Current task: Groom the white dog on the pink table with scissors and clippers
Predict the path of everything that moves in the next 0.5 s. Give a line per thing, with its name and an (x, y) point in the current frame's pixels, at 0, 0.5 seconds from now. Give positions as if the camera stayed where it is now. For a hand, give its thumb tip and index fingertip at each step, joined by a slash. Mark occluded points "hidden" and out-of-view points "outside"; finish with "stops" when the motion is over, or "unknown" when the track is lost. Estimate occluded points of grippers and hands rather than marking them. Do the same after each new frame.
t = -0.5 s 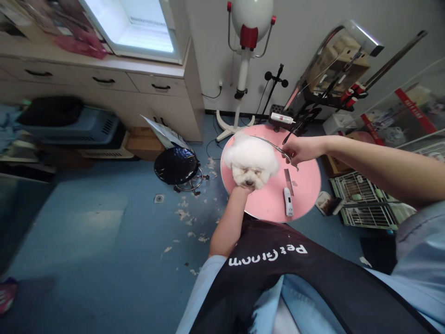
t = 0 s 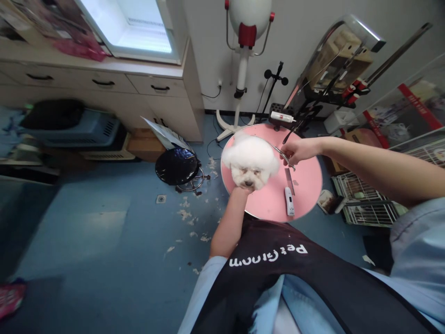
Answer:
curved metal grooming scissors: (280, 152) (285, 164)
right hand: (284, 164)/(283, 155) (281, 183)/(282, 174)

